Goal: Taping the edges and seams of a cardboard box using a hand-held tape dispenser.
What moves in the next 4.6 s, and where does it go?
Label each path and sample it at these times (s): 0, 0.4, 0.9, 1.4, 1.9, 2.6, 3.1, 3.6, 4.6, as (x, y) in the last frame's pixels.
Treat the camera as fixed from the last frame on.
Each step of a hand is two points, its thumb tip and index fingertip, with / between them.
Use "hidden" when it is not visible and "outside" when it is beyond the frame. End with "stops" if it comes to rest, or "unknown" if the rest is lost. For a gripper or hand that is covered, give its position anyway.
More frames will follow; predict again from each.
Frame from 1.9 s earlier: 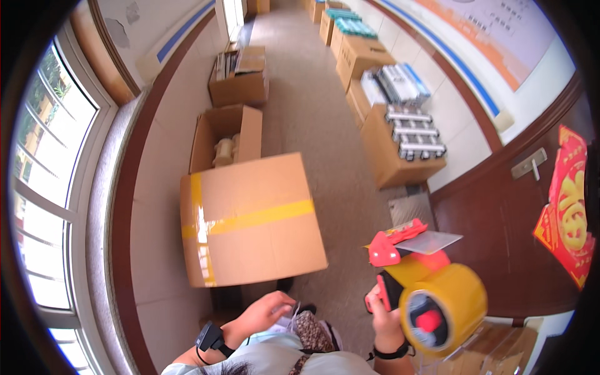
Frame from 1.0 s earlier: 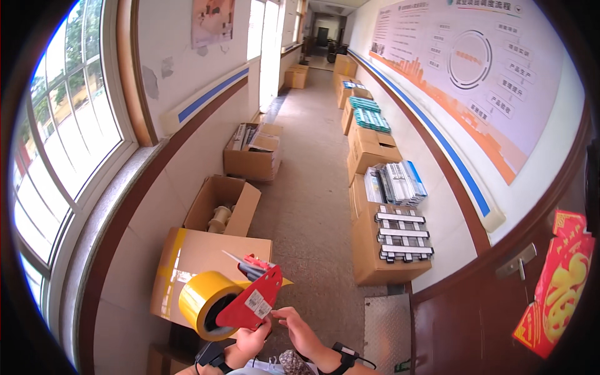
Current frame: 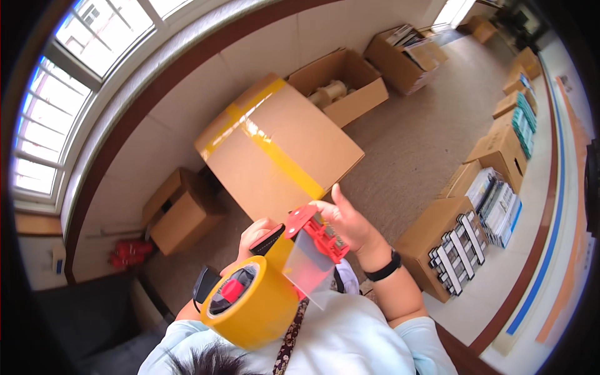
red tape dispenser with yellow tape roll: (274, 279) (305, 297) (282, 270) (313, 196) (352, 175) (347, 181) (351, 183) (356, 183) (343, 194)
left hand: (280, 237)/(277, 233) (310, 259)/(300, 250) (290, 235)/(283, 230) (305, 180)/(297, 175) (337, 171)/(330, 167) (335, 178)/(330, 175) (335, 181)/(331, 177) (344, 182)/(336, 176) (329, 189)/(324, 187)
right hand: (335, 184)/(302, 213) (337, 194)/(308, 217) (310, 164)/(302, 178) (359, 96)/(368, 105) (364, 122)/(370, 129) (347, 151)/(349, 156) (338, 163)/(340, 168) (339, 166)/(342, 171) (337, 171)/(333, 173)

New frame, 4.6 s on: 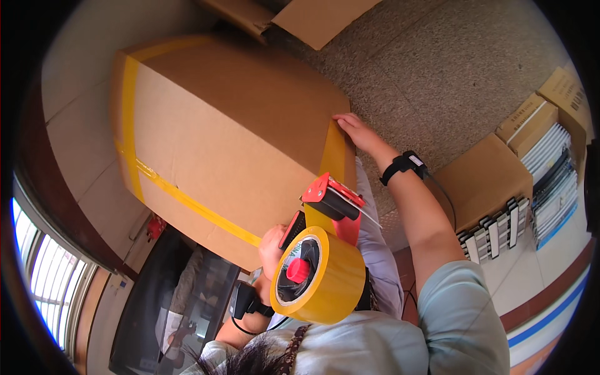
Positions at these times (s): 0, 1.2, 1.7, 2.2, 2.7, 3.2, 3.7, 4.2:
red tape dispenser with yellow tape roll: (322, 250) (350, 231) (359, 226) (369, 229) (368, 228) (364, 231) (362, 235) (360, 237)
left hand: (298, 239)/(291, 235) (310, 237)/(300, 232) (317, 230)/(305, 230) (319, 235)/(312, 230) (318, 236)/(314, 228) (315, 236)/(311, 229) (316, 236)/(310, 232) (317, 236)/(309, 233)
right hand: (339, 121)/(334, 118) (333, 124)/(327, 134) (342, 143)/(334, 146) (342, 136)/(337, 133) (370, 198)/(348, 190) (373, 198)/(355, 195) (372, 202)/(354, 202) (371, 204)/(353, 206)

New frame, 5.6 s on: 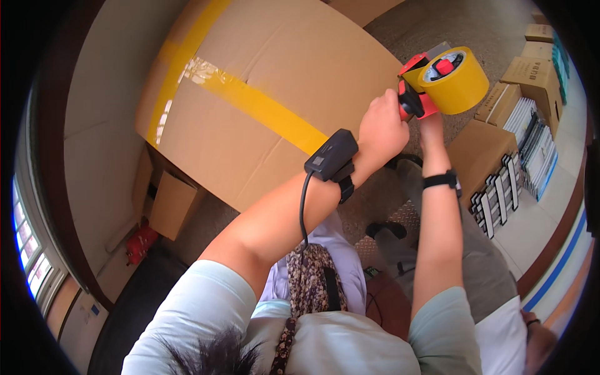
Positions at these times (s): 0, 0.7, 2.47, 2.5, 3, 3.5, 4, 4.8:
red tape dispenser with yellow tape roll: (439, 82) (430, 84) (238, 288) (236, 290) (210, 275) (206, 262) (213, 256) (221, 235)
left hand: (403, 117)/(394, 101) (350, 155)/(369, 120) (286, 98)/(299, 64) (286, 98)/(299, 64) unknown
right hand: (423, 94)/(421, 87) (389, 99)/(387, 100) (219, 282)/(230, 279) (217, 284)/(226, 281) (221, 278)/(215, 273) (219, 262)/(216, 256) (218, 260)/(216, 255) (219, 246)/(226, 244)

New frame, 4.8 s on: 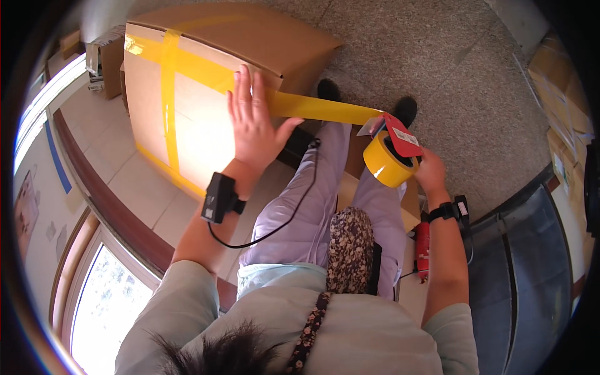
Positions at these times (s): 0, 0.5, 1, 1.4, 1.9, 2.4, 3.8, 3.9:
red tape dispenser with yellow tape roll: (394, 150) (374, 105) (448, 129) (442, 93) outside (149, 74) (168, 89) (168, 89)
left hand: (300, 117)/(256, 75) (290, 104)/(241, 67) (286, 105)/(242, 72) (283, 102)/(247, 71) (293, 101)/(259, 67) (326, 131)/(341, 119) (276, 163)/(266, 146) (277, 164)/(267, 147)
right hand: (410, 158)/(412, 147) (391, 132)/(395, 125) (437, 154)/(440, 156) (420, 117)/(424, 120) (347, 61)/(358, 60) (180, 90)/(174, 74) (351, 65)/(335, 67) (354, 66)/(339, 68)

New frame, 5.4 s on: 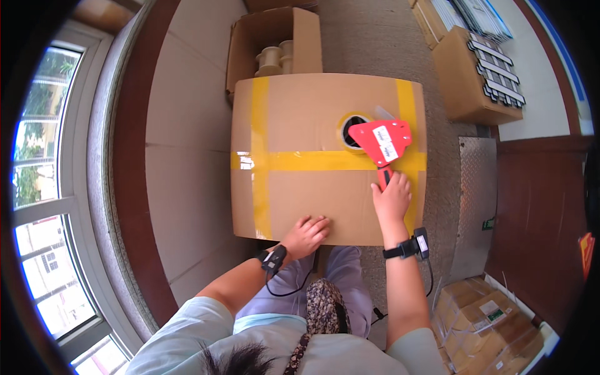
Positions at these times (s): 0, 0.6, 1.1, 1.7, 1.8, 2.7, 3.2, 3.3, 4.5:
red tape dispenser with yellow tape roll: (375, 141) (397, 176) (420, 208) (489, 223) (495, 223) (482, 268) (466, 259) (463, 259) (461, 185)
large cardboard box with yellow tape strips: (326, 159) (326, 159) (326, 159) (342, 165) (353, 164) (378, 156) stops
left hand: (323, 240)/(328, 231) (314, 216)/(314, 211) (365, 239)/(357, 193) (256, 193)/(249, 193) (274, 199)/(264, 193) (441, 228)/(430, 202) (419, 191)/(411, 184) (415, 185)/(405, 182) (378, 2)/(371, 2)
right hand: (378, 185)/(394, 179) (376, 222)/(379, 210) (405, 250)/(399, 248) (454, 280)/(448, 280) (457, 280)/(451, 279) (421, 271)/(445, 243) (435, 255)/(439, 231) (432, 253)/(438, 231) (435, 184)/(442, 178)

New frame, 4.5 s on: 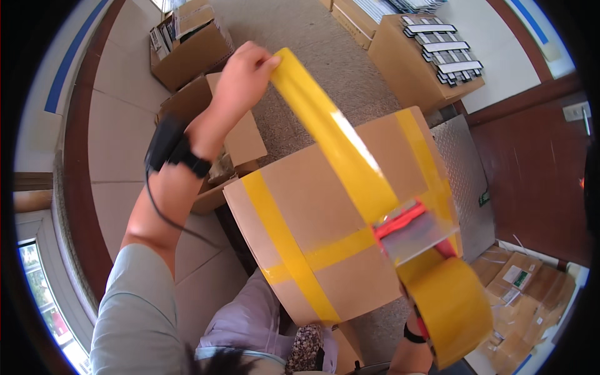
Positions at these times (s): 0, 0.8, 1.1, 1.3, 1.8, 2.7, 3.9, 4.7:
red tape dispenser with yellow tape roll: (433, 279) (362, 139) (355, 158) (352, 166) (368, 152) (340, 231) (403, 245) (415, 349)
left hand: (272, 60)/(265, 63) (289, 121)/(286, 121) (295, 161)/(294, 163) (305, 172)/(302, 174) (303, 139)/(303, 143) (303, 177)/(304, 179) (318, 195)/(338, 160) (297, 186)/(313, 148)
right hand: (409, 254)/(417, 239) (342, 171)/(346, 171) (336, 197)/(339, 182) (332, 206)/(339, 184) (339, 186)/(348, 170) (354, 230)/(353, 228) (379, 249)/(381, 242) (410, 347)/(411, 340)

